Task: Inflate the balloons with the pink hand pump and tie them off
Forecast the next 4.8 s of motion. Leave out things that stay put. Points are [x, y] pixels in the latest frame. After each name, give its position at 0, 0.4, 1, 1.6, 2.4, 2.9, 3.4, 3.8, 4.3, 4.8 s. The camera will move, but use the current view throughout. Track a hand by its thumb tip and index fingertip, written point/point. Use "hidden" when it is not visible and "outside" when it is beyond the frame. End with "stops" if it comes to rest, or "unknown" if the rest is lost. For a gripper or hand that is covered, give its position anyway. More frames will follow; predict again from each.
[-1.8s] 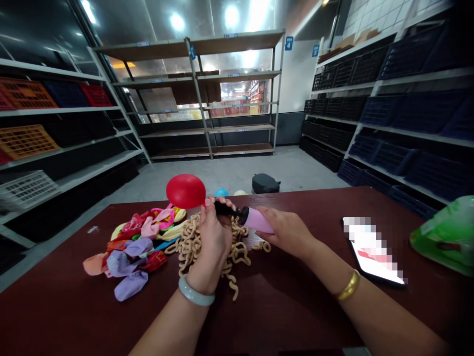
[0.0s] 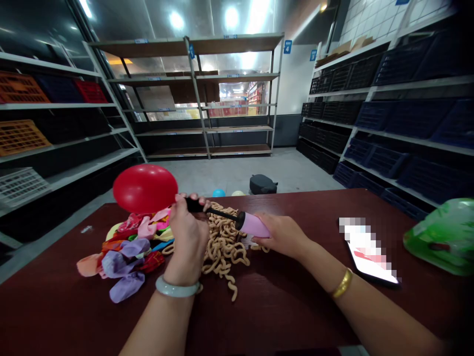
red balloon: [145, 189] [133, 194] [179, 191] [130, 189] [166, 189] [133, 189] [176, 188] [111, 180] [153, 183] [167, 186]
pink hand pump: [252, 224] [258, 223] [253, 227] [261, 219] [253, 225] [260, 221] [254, 225] [255, 224] [258, 226] [253, 226]
left hand: [183, 192]/[186, 197] [171, 193]/[178, 198] [214, 200]/[217, 207] [171, 192]/[176, 198] [203, 197]/[207, 203] [179, 193]/[185, 198] [219, 202]/[221, 208] [174, 190]/[178, 196] [201, 197]/[205, 203] [212, 199]/[214, 205]
right hand: [254, 239]/[253, 217] [260, 236]/[258, 214] [252, 240]/[251, 219] [264, 232]/[261, 213] [251, 239]/[251, 216] [260, 234]/[259, 215] [253, 240]/[252, 219] [254, 239]/[253, 217] [255, 238]/[255, 218] [251, 241]/[250, 220]

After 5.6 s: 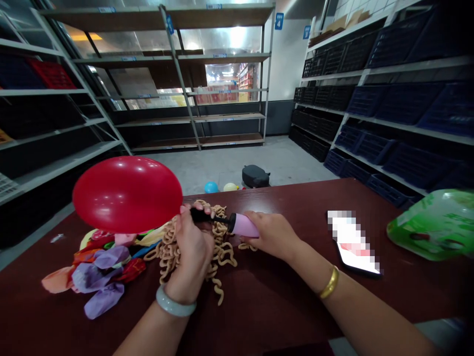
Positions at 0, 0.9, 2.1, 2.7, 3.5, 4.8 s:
red balloon: [127, 195] [47, 202] [68, 193] [108, 193] [105, 189] [131, 192]
left hand: [187, 203]/[191, 209] [129, 199]/[142, 202] [160, 196]/[163, 202] [179, 200]/[184, 205] [175, 198]/[178, 204] [195, 203]/[198, 209]

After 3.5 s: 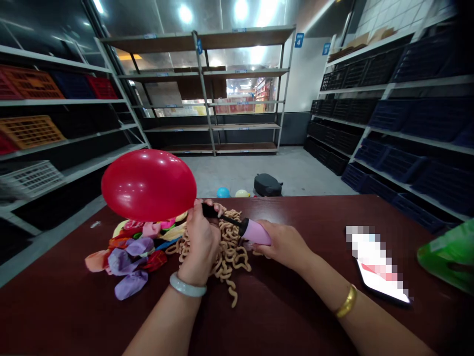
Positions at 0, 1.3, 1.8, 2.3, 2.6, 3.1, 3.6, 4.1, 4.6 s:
red balloon: [149, 185] [168, 189] [102, 200] [154, 188] [156, 191] [101, 205] [148, 191] [161, 187] [97, 199]
left hand: [201, 198]/[203, 203] [218, 204]/[220, 209] [170, 197]/[177, 200] [216, 208]/[218, 212] [224, 210]/[226, 215] [173, 198]/[177, 203] [213, 206]/[216, 211] [224, 209]/[227, 213] [172, 195]/[178, 201]

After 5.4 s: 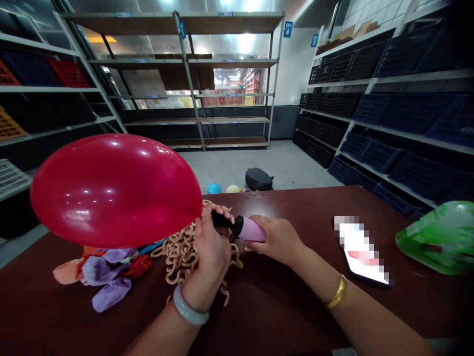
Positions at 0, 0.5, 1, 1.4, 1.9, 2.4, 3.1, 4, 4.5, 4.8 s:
red balloon: [116, 191] [114, 187] [68, 212] [109, 191] [124, 192] [66, 200] [119, 185] [150, 186] [134, 197] [132, 160]
pink hand pump: [250, 229] [248, 229] [252, 227] [251, 227] [248, 229] [251, 226] [250, 230] [251, 237] [260, 227] [280, 220]
left hand: [209, 207]/[212, 212] [200, 202]/[204, 207] [153, 197]/[162, 200] [201, 204]/[204, 208] [207, 203]/[212, 209] [152, 191]/[161, 198] [213, 206]/[216, 210] [215, 204]/[219, 209] [185, 201]/[191, 205] [197, 200]/[199, 203]
right hand: [247, 243]/[248, 220] [245, 246]/[245, 221] [250, 242]/[250, 220] [250, 241]/[252, 220] [245, 246]/[247, 223] [250, 242]/[250, 219] [247, 244]/[249, 222] [248, 247]/[239, 219] [259, 236]/[252, 213] [279, 227]/[274, 208]

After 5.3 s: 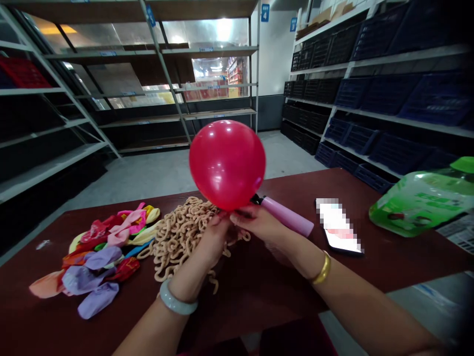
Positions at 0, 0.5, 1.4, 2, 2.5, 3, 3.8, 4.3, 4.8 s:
red balloon: [227, 164] [241, 155] [122, 129] [64, 171] [133, 158] [168, 148] [231, 131] [260, 146] [243, 137]
beige curly tie string: hidden hidden hidden [158, 198] [171, 210] [173, 199] [204, 232] [225, 206] hidden
left hand: [235, 211]/[238, 221] [237, 211]/[241, 222] [130, 196]/[134, 202] [111, 200]/[122, 205] [163, 193]/[168, 196] unknown
right hand: [231, 215]/[227, 220] [240, 208]/[242, 216] [174, 218]/[166, 223] [162, 186]/[164, 187] [171, 200]/[167, 206] [162, 190]/[161, 190] [207, 194]/[196, 203] unknown

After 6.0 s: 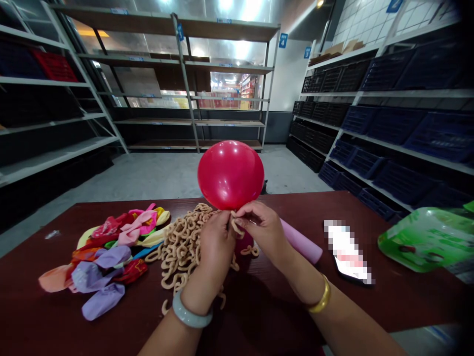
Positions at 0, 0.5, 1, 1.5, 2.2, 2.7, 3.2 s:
red balloon: [230, 175] [236, 176] [227, 170] [229, 164] [230, 164] [261, 157] [227, 171]
beige curly tie string: [236, 223] [239, 217] [241, 217] [239, 223] [242, 219] [247, 224] hidden
left hand: [235, 219]/[238, 222] [236, 214]/[239, 222] [237, 216]/[240, 214] [236, 218]/[240, 216] [236, 216]/[241, 221] [241, 219]/[245, 222] [257, 223]/[251, 235]
right hand: [237, 219]/[237, 217] [244, 215]/[244, 216] [246, 213]/[245, 214] [243, 218]/[243, 214] [247, 210]/[248, 212] [245, 212]/[248, 218] unknown

